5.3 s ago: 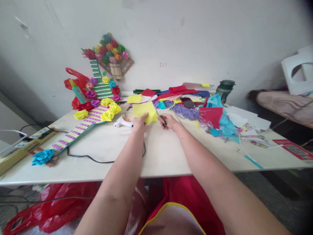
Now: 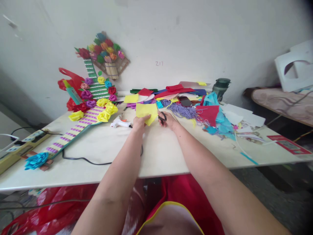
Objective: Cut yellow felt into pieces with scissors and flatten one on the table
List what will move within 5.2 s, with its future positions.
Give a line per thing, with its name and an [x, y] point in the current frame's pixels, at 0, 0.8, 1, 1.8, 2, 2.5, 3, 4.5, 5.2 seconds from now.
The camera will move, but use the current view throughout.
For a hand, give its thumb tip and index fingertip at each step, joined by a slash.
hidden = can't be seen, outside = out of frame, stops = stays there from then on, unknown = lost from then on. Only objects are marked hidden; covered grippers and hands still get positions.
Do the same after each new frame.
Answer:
yellow felt sheet: [148, 112] [147, 112] [148, 113] [149, 113] [151, 114] [155, 117] [155, 115] [154, 114] [145, 108]
black-handled scissors: [161, 116] [161, 116] [161, 115] [162, 114] [164, 113] [169, 109] [170, 108] [169, 109] [164, 115]
left hand: [151, 114]/[146, 113] [150, 115]/[145, 112] [151, 115]/[147, 112] [151, 115]/[148, 113] [153, 117]/[150, 113] [157, 123]/[157, 118] [154, 120]/[152, 115] [151, 116]/[149, 113] [142, 112]/[139, 111]
right hand: [157, 112]/[159, 117] [157, 112]/[159, 117] [159, 110]/[159, 117] [158, 112]/[161, 117] [161, 110]/[162, 115] [164, 113]/[165, 110] [164, 110]/[165, 107] [163, 110]/[165, 107] [162, 111]/[162, 114]

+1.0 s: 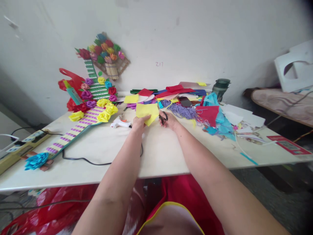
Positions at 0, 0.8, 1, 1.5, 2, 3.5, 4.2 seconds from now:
yellow felt sheet: [148, 113] [149, 113] [150, 115] [155, 118] [155, 115] [154, 115] [145, 109]
black-handled scissors: [161, 116] [162, 115] [164, 113] [169, 109] [170, 108] [169, 109] [164, 116]
left hand: [151, 115]/[147, 112] [151, 115]/[148, 113] [153, 117]/[150, 113] [157, 123]/[157, 118] [154, 120]/[152, 116] [151, 116]/[149, 114] [142, 113]/[139, 111]
right hand: [159, 111]/[159, 117] [158, 112]/[161, 117] [161, 110]/[162, 115] [164, 113]/[164, 110] [164, 110]/[165, 108] [163, 111]/[165, 107] [162, 112]/[162, 115]

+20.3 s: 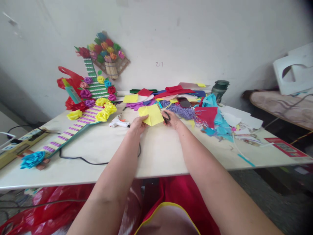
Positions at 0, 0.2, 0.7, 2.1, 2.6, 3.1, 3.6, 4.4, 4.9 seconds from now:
yellow felt sheet: [151, 115] [151, 115] [152, 116] [150, 112] [153, 114] [155, 119] stops
black-handled scissors: [164, 116] [165, 115] [165, 115] [170, 118] [169, 121] hidden hidden hidden hidden
left hand: [148, 117]/[147, 112] [148, 117]/[147, 113] [148, 117]/[148, 113] [145, 113]/[144, 111] [151, 115]/[149, 112] [152, 114]/[150, 117] stops
right hand: [161, 112]/[160, 114] [161, 112]/[161, 115] [161, 112]/[161, 114] [168, 120]/[173, 119] [161, 107]/[161, 111] [158, 115]/[161, 115] [158, 114]/[157, 112] [161, 117]/[155, 116] [158, 114]/[154, 117]

